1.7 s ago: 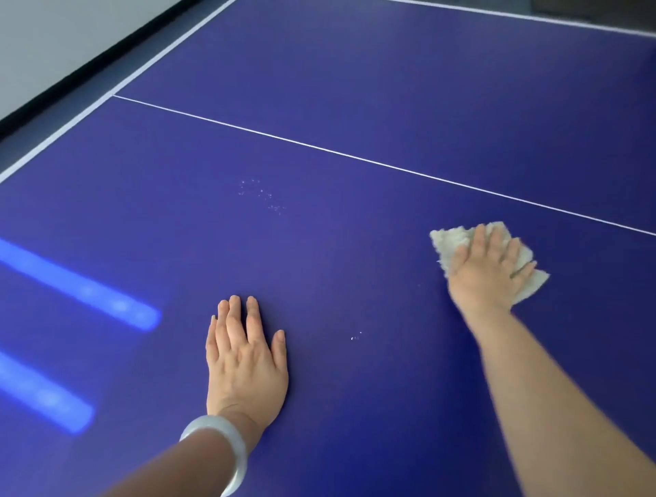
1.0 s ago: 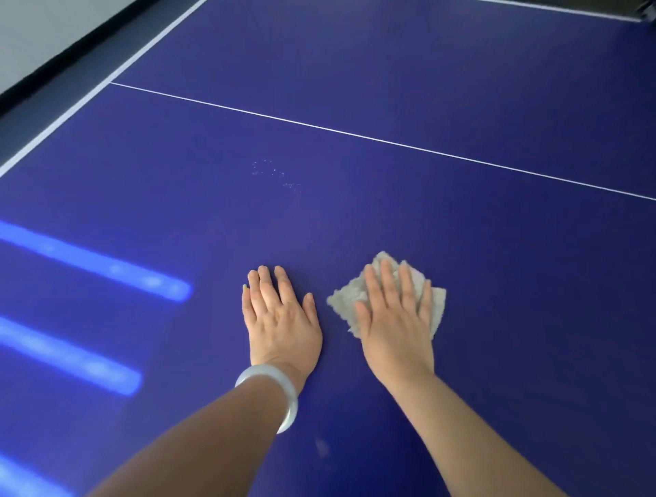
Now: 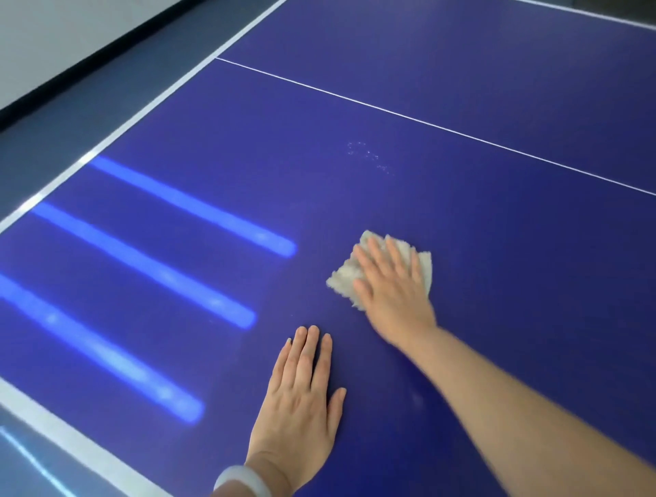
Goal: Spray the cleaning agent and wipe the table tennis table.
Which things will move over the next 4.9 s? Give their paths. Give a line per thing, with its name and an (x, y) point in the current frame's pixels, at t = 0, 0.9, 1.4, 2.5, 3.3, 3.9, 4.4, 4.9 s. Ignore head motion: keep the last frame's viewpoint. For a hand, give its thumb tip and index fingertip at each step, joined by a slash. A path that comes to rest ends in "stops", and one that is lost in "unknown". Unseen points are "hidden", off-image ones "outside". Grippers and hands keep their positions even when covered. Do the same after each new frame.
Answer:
light grey cleaning cloth: (382, 270) (437, 382) (424, 429) (411, 272) (392, 144) (460, 176) (514, 213) (538, 244)
left hand: (337, 389)/(320, 344) (336, 389)/(319, 344) (330, 388)/(322, 344) (334, 292)/(322, 262) (344, 240)/(319, 224) (342, 238)/(317, 223) (344, 235)/(317, 217) (344, 236)/(318, 211)
right hand: (364, 275)/(365, 245) (411, 383)/(432, 347) (394, 420)/(421, 383) (396, 278)/(392, 247) (374, 118)/(389, 120) (443, 165)/(455, 154) (497, 200)/(511, 187) (522, 235)/(531, 215)

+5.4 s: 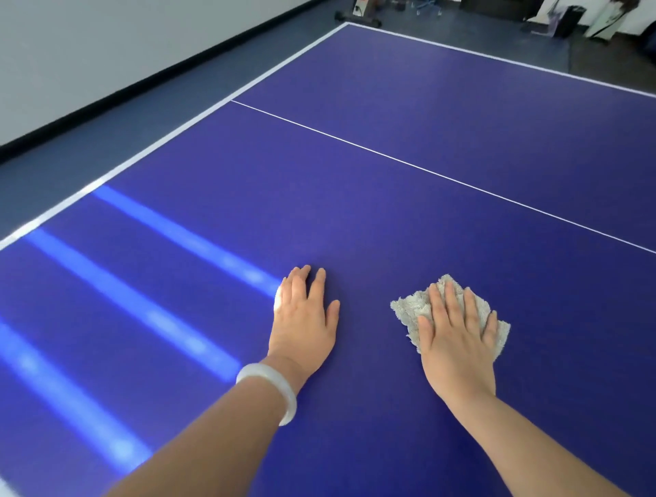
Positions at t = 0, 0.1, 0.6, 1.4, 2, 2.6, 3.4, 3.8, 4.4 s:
light grey cleaning cloth: (450, 318) (451, 320) (337, 262) (506, 485) outside outside outside outside outside
left hand: (333, 301)/(319, 270) (312, 340)/(293, 310) (273, 370)/(241, 337) (270, 374)/(237, 336) (292, 486)/(284, 421) outside/(286, 458) outside outside outside
right hand: (432, 315)/(441, 285) (430, 318)/(441, 286) (310, 261)/(317, 234) (474, 466)/(503, 431) outside outside outside outside outside

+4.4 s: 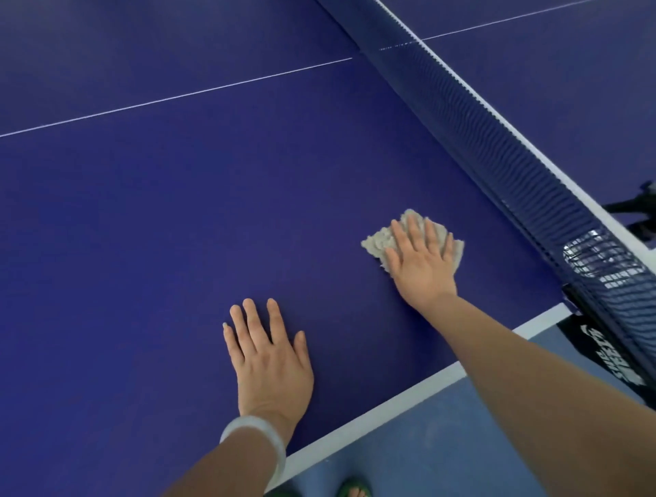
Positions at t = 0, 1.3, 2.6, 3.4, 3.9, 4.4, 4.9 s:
light grey cleaning cloth: (413, 244) (461, 361) outside outside outside outside outside
clear spray bottle with black trigger: (609, 244) (609, 244) (609, 244) (609, 244) (609, 244) (594, 225) outside
left hand: (295, 335)/(266, 311) (296, 337)/(267, 308) outside outside outside (651, 203)/(614, 188) outside
right hand: (394, 247)/(400, 221) (462, 366)/(465, 378) outside outside outside outside outside

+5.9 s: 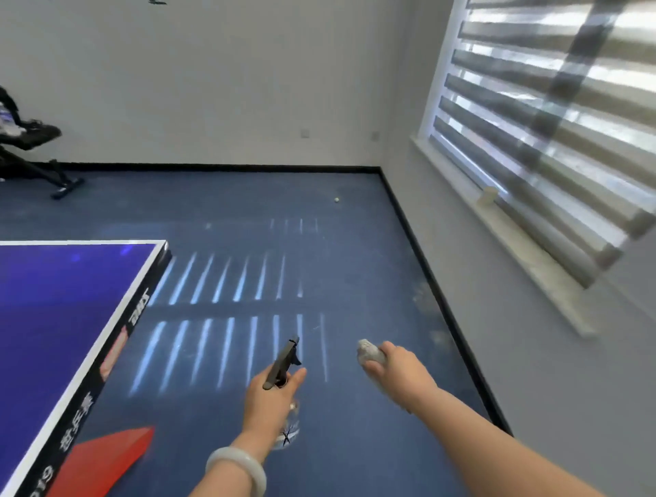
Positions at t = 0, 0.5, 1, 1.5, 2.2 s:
light grey cleaning cloth: (373, 358) (471, 292) (545, 276) (559, 273) (561, 284)
clear spray bottle with black trigger: (285, 398) (377, 271) (473, 246) (517, 245) (528, 248)
left hand: (302, 374)/(290, 389) (394, 260)/(386, 266) (491, 235)/(484, 242) (536, 241)/(528, 241) (545, 244)/(540, 244)
right hand: (369, 360)/(380, 362) (468, 284)/(475, 296) (543, 267)/(545, 275) (559, 264)/(563, 274) (549, 290)/(564, 286)

